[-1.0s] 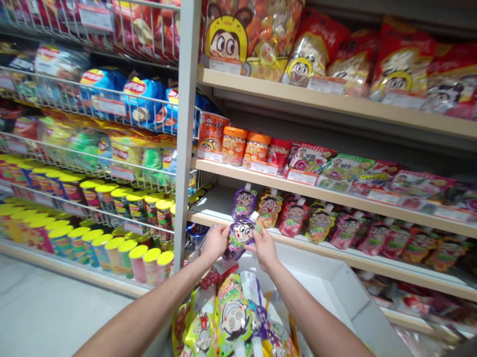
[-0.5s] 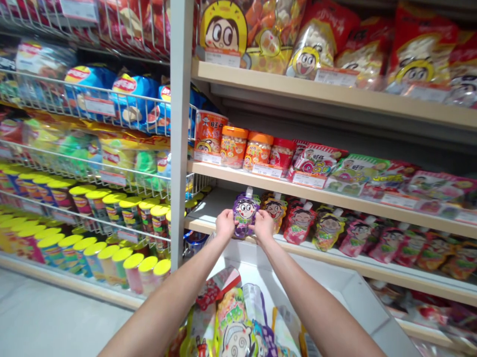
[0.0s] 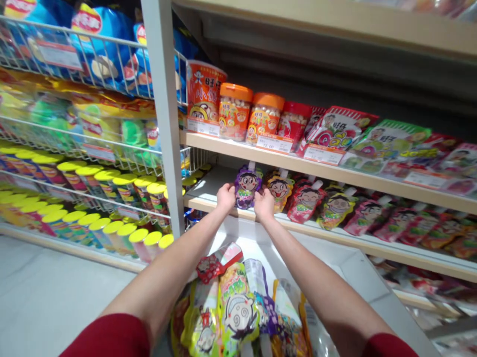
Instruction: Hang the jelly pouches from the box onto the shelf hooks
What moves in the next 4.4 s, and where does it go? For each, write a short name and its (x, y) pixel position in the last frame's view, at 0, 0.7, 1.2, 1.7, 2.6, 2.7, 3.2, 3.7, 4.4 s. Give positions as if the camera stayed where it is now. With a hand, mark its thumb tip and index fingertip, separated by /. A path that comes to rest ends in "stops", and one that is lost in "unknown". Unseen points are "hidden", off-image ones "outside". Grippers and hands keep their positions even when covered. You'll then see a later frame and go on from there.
red jelly pouch: (218, 264) (221, 258) (256, 239) (304, 218) (304, 204) stops
purple jelly pouch: (259, 293) (259, 293) (259, 293) (259, 293) (259, 293) (259, 293) (261, 301) (259, 298) (263, 261)
left hand: (234, 189)/(236, 187) (219, 258)/(222, 262) (249, 224)/(255, 228) (297, 215)/(300, 220) (298, 205)/(300, 205) (292, 217)/(294, 211) (253, 286)/(260, 284) (256, 289)/(249, 295) (263, 256)/(266, 259)

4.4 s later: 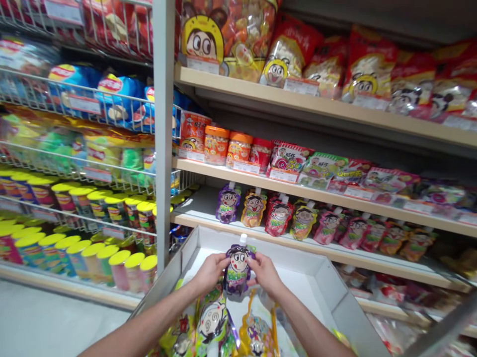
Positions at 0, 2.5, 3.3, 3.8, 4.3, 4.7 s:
purple jelly pouch: (238, 268) (230, 201) stops
yellow-green jelly pouch: (212, 317) (212, 306) (203, 199) (204, 197) stops
left hand: (235, 260)/(240, 264) (221, 283)/(217, 293) unknown
right hand: (246, 257)/(242, 256) (238, 317)/(227, 310) (210, 201)/(208, 202) (215, 220)/(210, 219) (224, 219)/(219, 218) (273, 232)/(269, 232)

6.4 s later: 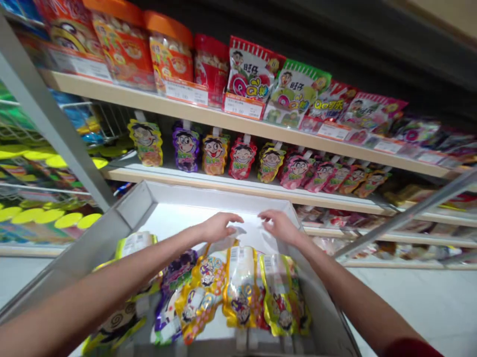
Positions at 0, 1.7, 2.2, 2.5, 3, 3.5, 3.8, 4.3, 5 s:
orange jelly pouch: (243, 288) (208, 159) (209, 152) (210, 152) (209, 154) (209, 154) (209, 154) (209, 154) hidden
orange jelly pouch: (209, 275) (209, 275) (209, 275) (209, 275) (198, 279) (195, 271) (196, 270) (195, 197) (207, 153)
left hand: (235, 227)/(244, 221) (199, 159)/(204, 164) (202, 157)/(205, 158) (201, 161)/(200, 159) (206, 234)/(214, 227) (198, 249)/(210, 248) (196, 252)/(208, 250) (194, 198)/(199, 193) (200, 164)/(202, 156)
right hand: (269, 220)/(261, 213) (221, 163)/(219, 164) (218, 159)/(215, 156) (222, 168)/(223, 158) (237, 249)/(226, 244) (226, 253)/(217, 245) (226, 257)/(215, 246) (216, 202)/(212, 209) (214, 159)/(216, 158)

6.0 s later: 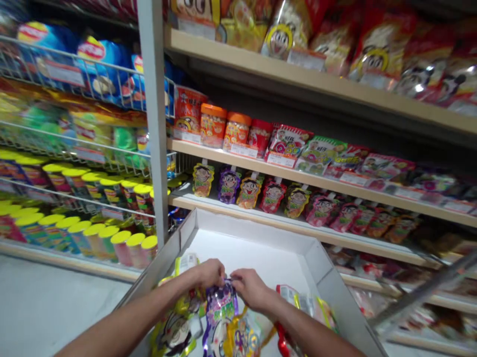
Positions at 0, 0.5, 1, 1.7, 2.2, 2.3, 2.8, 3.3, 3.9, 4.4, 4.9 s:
purple jelly pouch: (221, 315) (212, 243) (225, 222) (226, 188) (228, 184) stops
yellow-green jelly pouch: (188, 280) (188, 280) (188, 280) (188, 280) (188, 280) (188, 280) (187, 293) (194, 281) (260, 265) (258, 265) (272, 268)
left hand: (221, 283)/(223, 286) (201, 225)/(195, 227) (212, 223)/(212, 216) (217, 190)/(220, 191) unknown
right hand: (236, 281)/(229, 282) (236, 275)/(235, 277) (237, 213)/(235, 215) (225, 199)/(231, 190) (227, 202)/(230, 193) (228, 210)/(230, 199) (211, 306)/(199, 283) (204, 315)/(197, 287) (262, 251)/(260, 259) (259, 258)/(254, 253) unknown

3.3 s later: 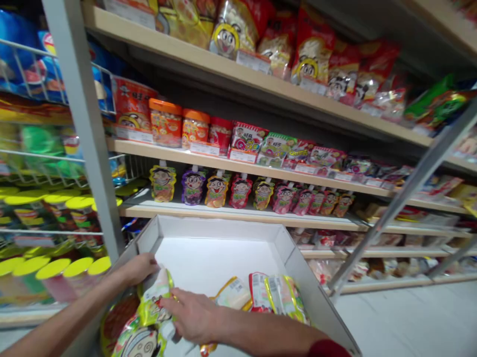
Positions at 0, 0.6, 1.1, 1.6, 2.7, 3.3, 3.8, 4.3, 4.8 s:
yellow-green jelly pouch: (157, 297) (222, 262) (222, 262) (231, 261) (219, 266) (216, 267) (206, 248) (155, 191) (158, 186)
left hand: (160, 267)/(156, 271) (215, 268)/(221, 260) (218, 255)/(216, 259) (228, 248)/(226, 249) (219, 237)/(216, 237) (213, 255)/(212, 257) (194, 248)/(192, 251) (143, 195)/(144, 195) (150, 197)/(149, 191)
right hand: (171, 329)/(160, 302) (231, 248)/(229, 257) (228, 255)/(223, 251) unknown

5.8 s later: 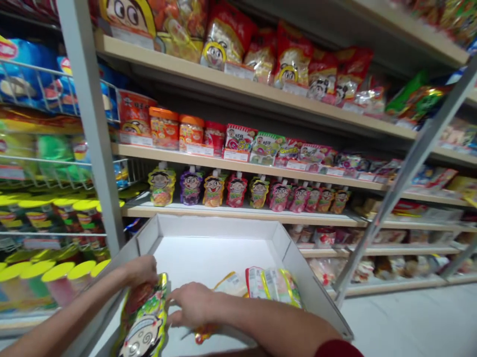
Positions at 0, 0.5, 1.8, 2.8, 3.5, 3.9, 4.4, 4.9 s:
yellow-green jelly pouch: (145, 319) (214, 254) (227, 247) (263, 194) stops
orange jelly pouch: (224, 296) (224, 296) (224, 296) (224, 296) (224, 296) (224, 302) (222, 278) (226, 266)
left hand: (156, 279)/(151, 280) (205, 241)/(197, 245) (221, 237)/(223, 240) (256, 201)/(256, 200) (251, 228)/(251, 224) (229, 316)/(231, 291) (221, 304)/(226, 274) (224, 248)/(223, 255)
right hand: (165, 326)/(165, 306) (234, 244)/(229, 253) (237, 242)/(234, 243) (270, 195)/(267, 196) (262, 215)/(259, 208) (238, 295)/(232, 284) (235, 284)/(226, 271) (242, 257)/(233, 262)

